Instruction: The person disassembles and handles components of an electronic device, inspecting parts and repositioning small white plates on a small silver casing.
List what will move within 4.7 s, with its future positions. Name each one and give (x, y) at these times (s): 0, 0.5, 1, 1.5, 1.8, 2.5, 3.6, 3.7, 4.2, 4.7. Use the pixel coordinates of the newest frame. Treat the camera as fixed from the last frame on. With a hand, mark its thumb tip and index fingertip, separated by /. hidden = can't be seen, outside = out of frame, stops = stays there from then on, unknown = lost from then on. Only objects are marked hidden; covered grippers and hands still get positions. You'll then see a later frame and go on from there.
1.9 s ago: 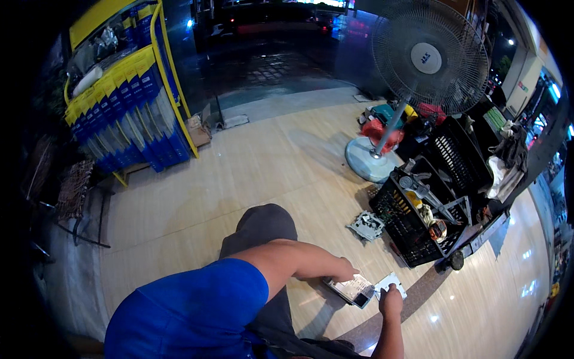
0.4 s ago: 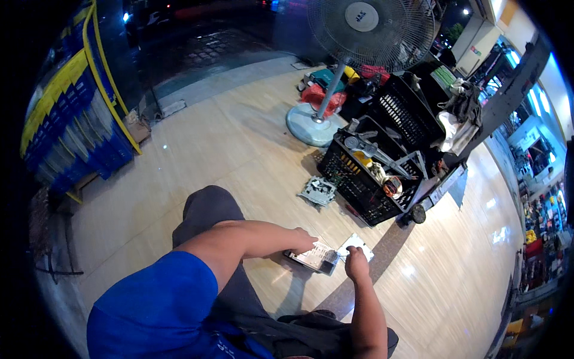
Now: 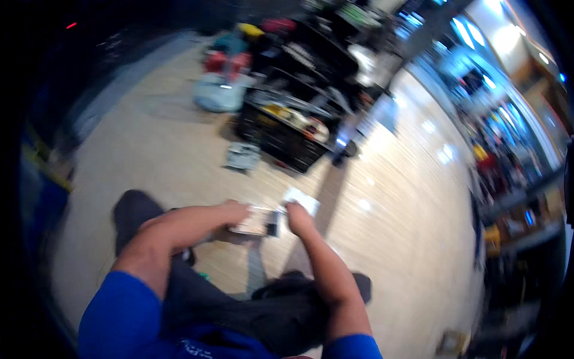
left hand: (237, 223)/(244, 216) (227, 224)/(239, 212) (227, 224)/(239, 211) (226, 223)/(239, 211) (227, 224)/(240, 212) (225, 227)/(240, 212) (226, 243)/(237, 228) (227, 245)/(237, 230) (239, 233)/(244, 219) (251, 206)/(257, 193)

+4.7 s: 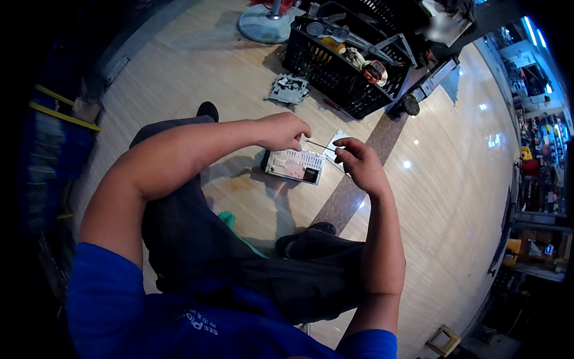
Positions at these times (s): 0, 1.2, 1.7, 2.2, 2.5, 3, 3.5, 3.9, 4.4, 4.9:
small dark-handled screwdriver: (332, 150) (342, 138) (355, 128) (352, 122) (354, 132) (356, 173) (343, 164) (366, 157) (357, 143) (289, 151)
left hand: (298, 149)/(307, 136) (320, 128)/(314, 136) (335, 118)/(326, 133) (336, 113)/(325, 130) (299, 133)/(296, 132) (271, 139)/(274, 138) (272, 145)/(270, 141) (277, 135)/(276, 132) (284, 125)/(281, 116) (254, 132)/(259, 133)
right hand: (338, 152)/(336, 147) (342, 136)/(342, 135) (336, 126)/(336, 124) (334, 123)/(334, 123) (343, 135)/(343, 137) (351, 174)/(353, 177) (343, 164)/(346, 166) (360, 160)/(364, 162) (349, 145)/(350, 139) (292, 154)/(293, 150)

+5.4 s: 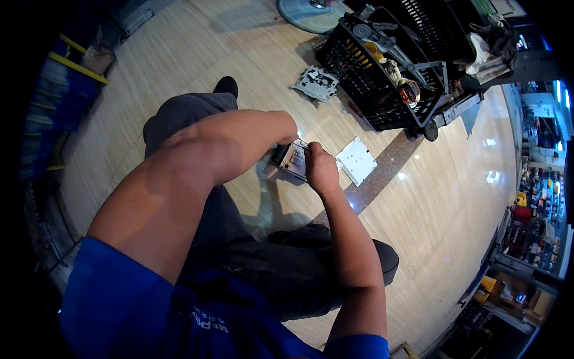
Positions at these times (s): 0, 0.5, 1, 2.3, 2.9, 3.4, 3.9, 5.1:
small dark-handled screwdriver: (306, 148) (302, 145) (297, 143) (296, 145) (298, 142) stops
left hand: (274, 140)/(291, 139) (291, 141)/(280, 137) (281, 142)/(281, 138) unknown
right hand: (306, 152)/(311, 150) (304, 151)/(309, 148) (304, 151)/(306, 148) (300, 144)/(304, 146) (300, 146)/(305, 145) (299, 145)/(304, 143) (305, 142)/(308, 142) (298, 143)/(303, 141)

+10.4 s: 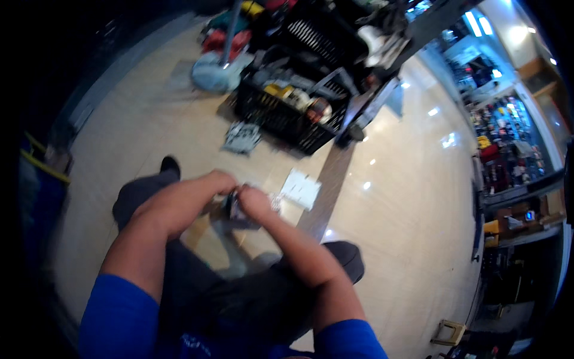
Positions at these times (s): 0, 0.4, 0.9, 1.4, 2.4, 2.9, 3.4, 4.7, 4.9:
small dark-handled screwdriver: hidden (251, 190) (245, 191) (242, 191) (263, 180) (287, 189) (288, 187) (305, 207) (302, 205)
left hand: (222, 194)/(226, 194) (224, 190)/(229, 190) (223, 194)/(229, 192) (231, 193)/(232, 191) (241, 167)/(239, 171) (283, 153)/(281, 158) (285, 155)/(283, 163) (239, 186)/(242, 184) (245, 191)/(244, 190)
right hand: (244, 196)/(242, 192) (258, 195)/(258, 193) (253, 196)/(252, 192) (252, 196)/(250, 193) (268, 181)/(270, 178) (287, 157)/(281, 157) (288, 157)/(285, 159) (305, 204)/(305, 207) (304, 202)/(306, 203)

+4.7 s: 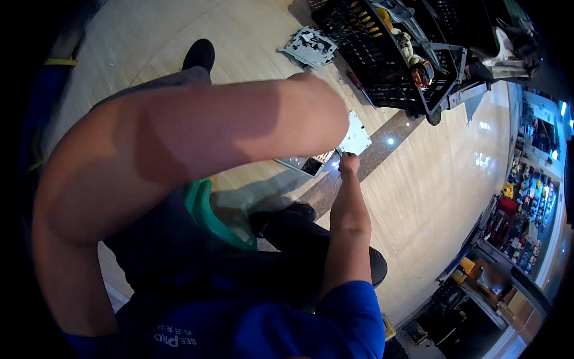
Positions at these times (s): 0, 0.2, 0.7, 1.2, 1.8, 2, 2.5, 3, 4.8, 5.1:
small dark-handled screwdriver: (342, 153) (339, 150) (338, 151) (371, 151) (342, 171) stops
left hand: (298, 133)/(302, 129) (302, 141)/(300, 136) (297, 133)/(297, 130) (321, 140)/(328, 139) (315, 143)/(314, 130) (315, 147)/(315, 131) (305, 143)/(301, 130) (304, 145)/(303, 129) unknown
right hand: (343, 151)/(341, 153) (343, 148)/(343, 149) (349, 146)/(351, 144) (378, 147)/(377, 148) (345, 176)/(348, 172) (347, 172)/(350, 169) (345, 174)/(347, 169) stops

